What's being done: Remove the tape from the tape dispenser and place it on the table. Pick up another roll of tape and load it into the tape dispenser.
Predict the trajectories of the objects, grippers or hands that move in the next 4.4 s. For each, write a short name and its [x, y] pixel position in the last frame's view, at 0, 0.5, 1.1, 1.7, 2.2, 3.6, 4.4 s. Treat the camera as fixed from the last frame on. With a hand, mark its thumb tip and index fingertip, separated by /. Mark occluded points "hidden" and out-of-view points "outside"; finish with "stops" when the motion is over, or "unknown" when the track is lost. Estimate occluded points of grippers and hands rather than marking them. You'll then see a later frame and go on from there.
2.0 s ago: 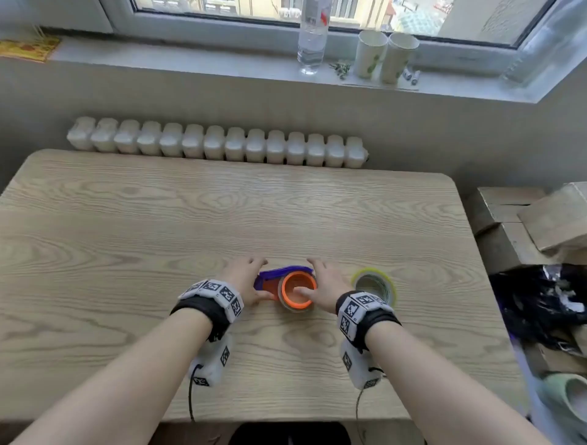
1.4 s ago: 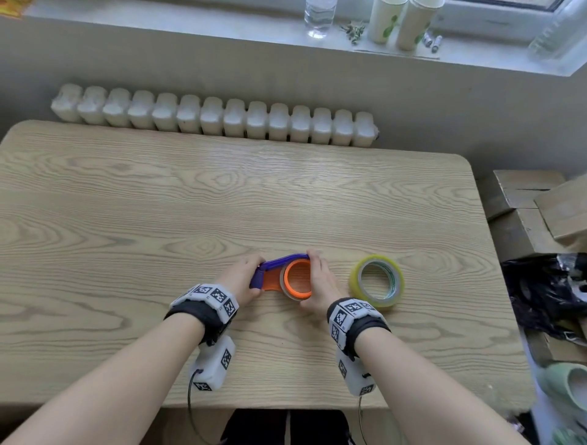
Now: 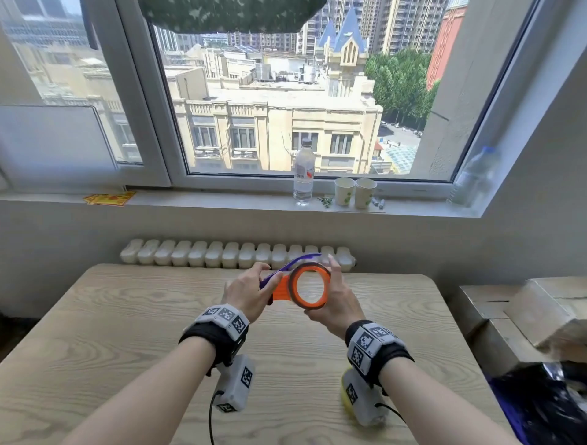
orange and purple tape dispenser: [290, 283] [279, 285] [258, 296] [274, 318] [299, 326] [309, 285] [298, 270]
thin brownish tape roll: [309, 285] [299, 285] [317, 318] [301, 381] [303, 389] stops
yellow tape roll: [346, 396] [346, 396] [346, 396] [346, 396] [346, 396] [337, 272] [318, 272]
left hand: [281, 271]/[270, 268] [264, 275]/[262, 279] [239, 285]/[237, 294] [257, 308]/[257, 318] [282, 316]/[282, 324] [293, 274]/[293, 285] [285, 255]/[294, 254]
right hand: [308, 313]/[327, 254] [294, 311]/[314, 265] [308, 341]/[332, 304] [300, 410]/[307, 362] [313, 406]/[323, 359] [321, 299]/[346, 249] [311, 304]/[327, 242]

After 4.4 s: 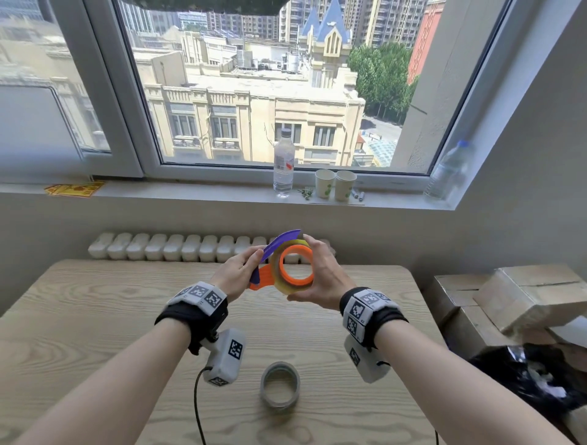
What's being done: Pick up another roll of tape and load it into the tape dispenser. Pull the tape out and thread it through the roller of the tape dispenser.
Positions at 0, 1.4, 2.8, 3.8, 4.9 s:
orange and purple tape dispenser: [275, 263] [294, 223] [305, 225] [295, 229] [291, 230]
yellow tape roll: [293, 266] [289, 249] [296, 252] [288, 256] [283, 257]
left hand: [262, 248]/[271, 248] [279, 228]/[290, 255] [308, 245]/[311, 244] [305, 258]/[300, 250] [297, 270]/[298, 252]
right hand: [288, 298]/[305, 235] [298, 256]/[297, 248] [312, 244]/[296, 229] [302, 235]/[297, 236] [278, 252]/[282, 234]

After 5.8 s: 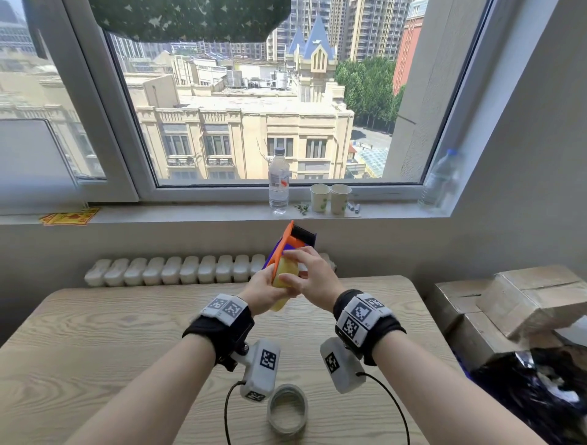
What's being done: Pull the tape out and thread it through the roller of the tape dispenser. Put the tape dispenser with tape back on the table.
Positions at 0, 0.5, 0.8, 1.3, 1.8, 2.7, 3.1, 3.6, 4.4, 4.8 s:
orange and purple tape dispenser: [288, 250] [293, 257] [292, 260] [287, 281] [289, 292] [282, 287] [286, 288] [289, 290] [290, 290] [296, 269]
yellow tape roll: [284, 280] [286, 288] [284, 290] [277, 300] [274, 307] [260, 303] [264, 304] [267, 307] [266, 307] [274, 290]
left hand: [301, 289]/[298, 271] [308, 293]/[301, 285] [304, 289]/[298, 287] [300, 291]/[292, 298] [296, 297]/[289, 304] [287, 289]/[278, 300] [293, 292]/[286, 298] [293, 293]/[285, 301] [291, 293]/[283, 301] [293, 267]/[284, 281]
right hand: [279, 275]/[283, 250] [295, 262]/[296, 264] [297, 264]/[297, 265] [301, 270]/[298, 271] [303, 266]/[300, 269] [313, 249]/[312, 251] [319, 255]/[317, 259] [309, 260]/[315, 263] [324, 248]/[314, 263] [304, 301]/[301, 284]

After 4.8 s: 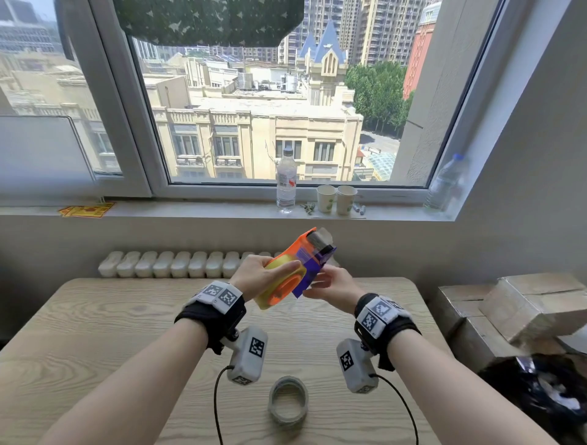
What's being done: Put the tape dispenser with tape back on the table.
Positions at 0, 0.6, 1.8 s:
orange and purple tape dispenser: [301, 263] [300, 254] [332, 340]
yellow tape roll: [280, 282] [284, 279] [330, 358]
left hand: [298, 261]/[289, 274] [297, 247]/[283, 274] [318, 352]/[312, 348]
right hand: [307, 294]/[305, 278] [298, 276]/[300, 269] [337, 355]/[343, 353]

